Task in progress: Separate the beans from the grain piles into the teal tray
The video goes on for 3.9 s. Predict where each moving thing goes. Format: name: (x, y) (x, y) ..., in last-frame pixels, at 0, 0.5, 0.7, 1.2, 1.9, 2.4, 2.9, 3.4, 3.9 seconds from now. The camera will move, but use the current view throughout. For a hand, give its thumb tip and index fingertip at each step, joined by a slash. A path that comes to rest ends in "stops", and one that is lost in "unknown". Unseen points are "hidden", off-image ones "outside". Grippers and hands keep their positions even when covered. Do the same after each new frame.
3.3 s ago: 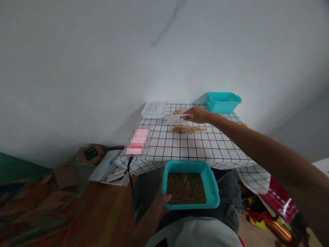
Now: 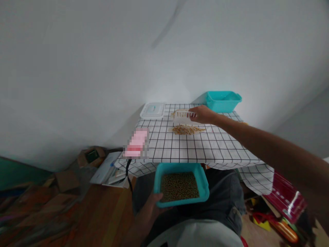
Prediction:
teal plastic tray with green beans: (181, 185) (184, 185) (184, 185) (184, 184) (192, 182) (188, 182) (185, 183) stops
white slotted plastic scraper: (186, 117) (182, 124) (183, 126) (198, 138) (211, 155) (188, 142) (182, 161) (200, 132) (186, 128)
left hand: (161, 191)/(166, 186) (163, 193)/(169, 186) (163, 192)/(168, 184) (165, 192)/(170, 183) (173, 188)/(180, 182) (170, 188)/(174, 179) (166, 190)/(170, 180) stops
right hand: (192, 118)/(191, 117) (187, 123)/(186, 123) (189, 124)/(187, 125) (207, 139)/(203, 138) (216, 157)/(216, 155) (195, 146)/(194, 145) (191, 163)/(188, 163) (207, 132)/(204, 130) (188, 128)/(187, 127)

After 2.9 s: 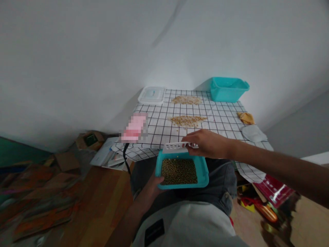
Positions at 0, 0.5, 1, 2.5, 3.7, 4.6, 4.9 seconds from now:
white slotted plastic scraper: (180, 148) (201, 120) (186, 115) (179, 143) (182, 118) (181, 127) (183, 126)
right hand: (190, 150)/(187, 150) (209, 120)/(206, 118) (189, 115)/(188, 113) (189, 145)/(188, 145) (189, 120)/(188, 119) (188, 128)/(185, 128) (193, 129)/(191, 129)

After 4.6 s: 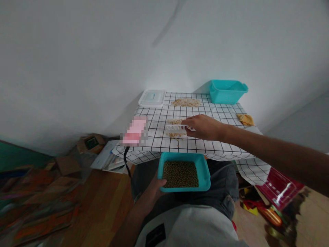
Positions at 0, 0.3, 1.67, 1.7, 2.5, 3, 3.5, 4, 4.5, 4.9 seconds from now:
white slotted plastic scraper: (181, 130) (183, 129) (202, 134) (200, 133) (179, 139) (188, 124) (181, 129) (181, 132) (180, 143) (195, 126)
right hand: (188, 131)/(185, 131) (193, 132)/(191, 132) (209, 134)/(206, 132) (207, 134)/(204, 132) (189, 140)/(189, 140) (193, 122)/(192, 122) (187, 129)/(187, 129) (188, 133)/(186, 133) (190, 144)/(188, 145) (201, 125)/(199, 122)

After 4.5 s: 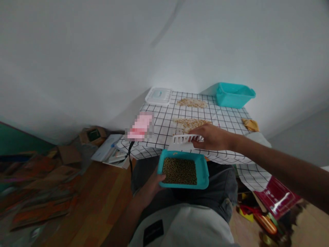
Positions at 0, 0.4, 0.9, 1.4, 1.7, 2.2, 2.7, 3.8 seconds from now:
white slotted plastic scraper: (186, 142) (201, 127) (191, 129) (191, 131) (190, 131) (190, 129) (190, 133) (187, 136)
right hand: (196, 144)/(193, 144) (207, 126)/(205, 123) (197, 129)/(196, 128) (198, 132)/(194, 130) (197, 132)/(193, 130) (197, 132)/(192, 129) (196, 134)/(195, 133) (195, 138)/(191, 137)

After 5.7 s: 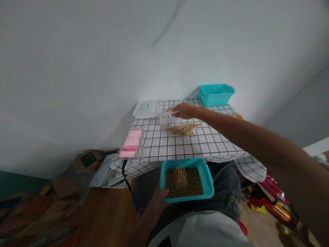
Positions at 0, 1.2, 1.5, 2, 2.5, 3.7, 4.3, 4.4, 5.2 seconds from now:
teal plastic tray with green beans: hidden (196, 182) (194, 178) (194, 176) (194, 179) (197, 178) (200, 174) (201, 173) (198, 175)
white slotted plastic scraper: (170, 117) (193, 123) (202, 122) (213, 127) (207, 128) (207, 128) (207, 134) (206, 139) (198, 119)
right hand: (176, 115)/(173, 115) (199, 123)/(199, 122) (207, 122)/(208, 123) (219, 125)/(218, 125) (212, 125)/(212, 125) (211, 127)/(211, 127) (211, 133)/(211, 134) (210, 139)/(212, 140) (199, 115)/(200, 115)

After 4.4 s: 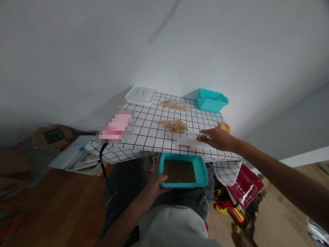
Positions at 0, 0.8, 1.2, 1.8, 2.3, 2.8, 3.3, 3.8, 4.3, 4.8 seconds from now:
white slotted plastic scraper: (195, 139) (191, 119) (188, 122) (190, 127) (190, 130) (191, 129) (192, 132) (193, 137) (188, 138) (194, 143)
left hand: (166, 174)/(166, 165) (163, 176)/(157, 162) (163, 176)/(161, 166) (163, 174)/(164, 166) (163, 173)/(167, 167) (162, 174)/(165, 167) (163, 174)/(167, 166) (164, 173)/(167, 165) (164, 173)/(165, 164) (164, 173)/(168, 164)
right hand: (200, 139)/(200, 141) (193, 116)/(194, 116) (192, 119)/(192, 120) (196, 124)/(197, 127) (195, 129)/(195, 130) (196, 128)/(196, 129) (198, 131)/(198, 132) (199, 136)/(199, 138) (194, 138)/(192, 138) (198, 142)/(195, 144)

